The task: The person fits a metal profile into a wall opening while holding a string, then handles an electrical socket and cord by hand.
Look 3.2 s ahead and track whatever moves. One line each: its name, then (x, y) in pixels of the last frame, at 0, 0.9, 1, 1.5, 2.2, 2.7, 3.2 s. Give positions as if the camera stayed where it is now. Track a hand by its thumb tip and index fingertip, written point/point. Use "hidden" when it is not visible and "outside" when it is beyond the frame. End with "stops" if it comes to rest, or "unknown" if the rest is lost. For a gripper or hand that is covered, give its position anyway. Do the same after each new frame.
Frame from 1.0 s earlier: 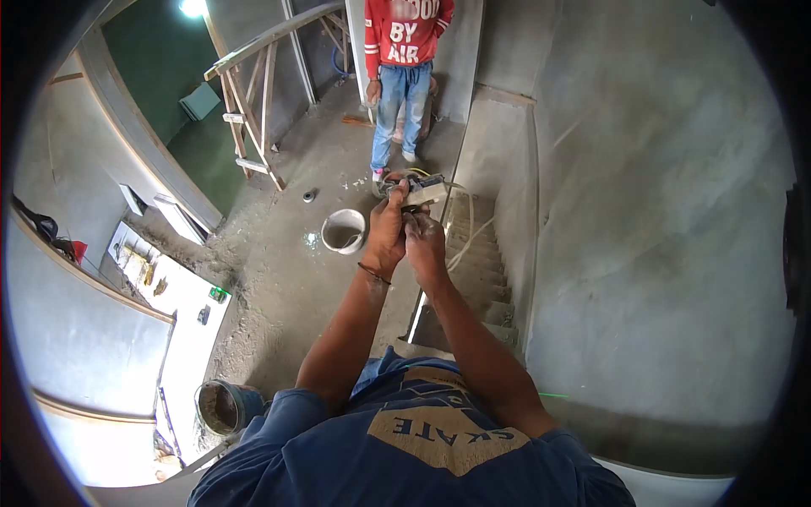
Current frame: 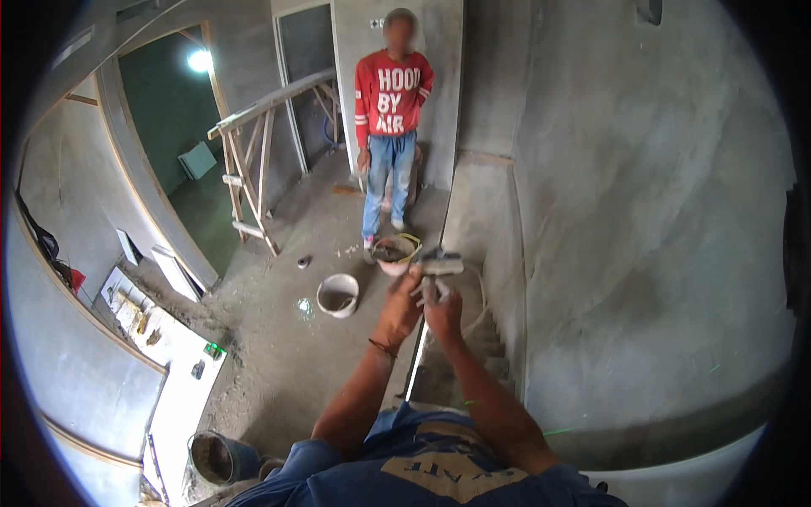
beige extension socket with black tape and cord: (440, 264) (404, 315) (361, 299) (351, 284) (374, 295) (461, 323) (619, 364)
black power plug with cord: (430, 288) (423, 335) (430, 338) (526, 341) (485, 337) (495, 342) hidden
left hand: (412, 269)/(422, 267) (392, 309)/(405, 309) (350, 292)/(361, 292) (327, 273)/(345, 277) (352, 287)/(360, 279) (463, 321)/(456, 302) (498, 335)/(499, 332)
right hand: (424, 281)/(423, 288) (423, 341)/(429, 348) (432, 347)/(438, 354) (520, 350)/(515, 351) (467, 336)/(466, 332) (466, 360)/(467, 337) (610, 393)/(586, 354)

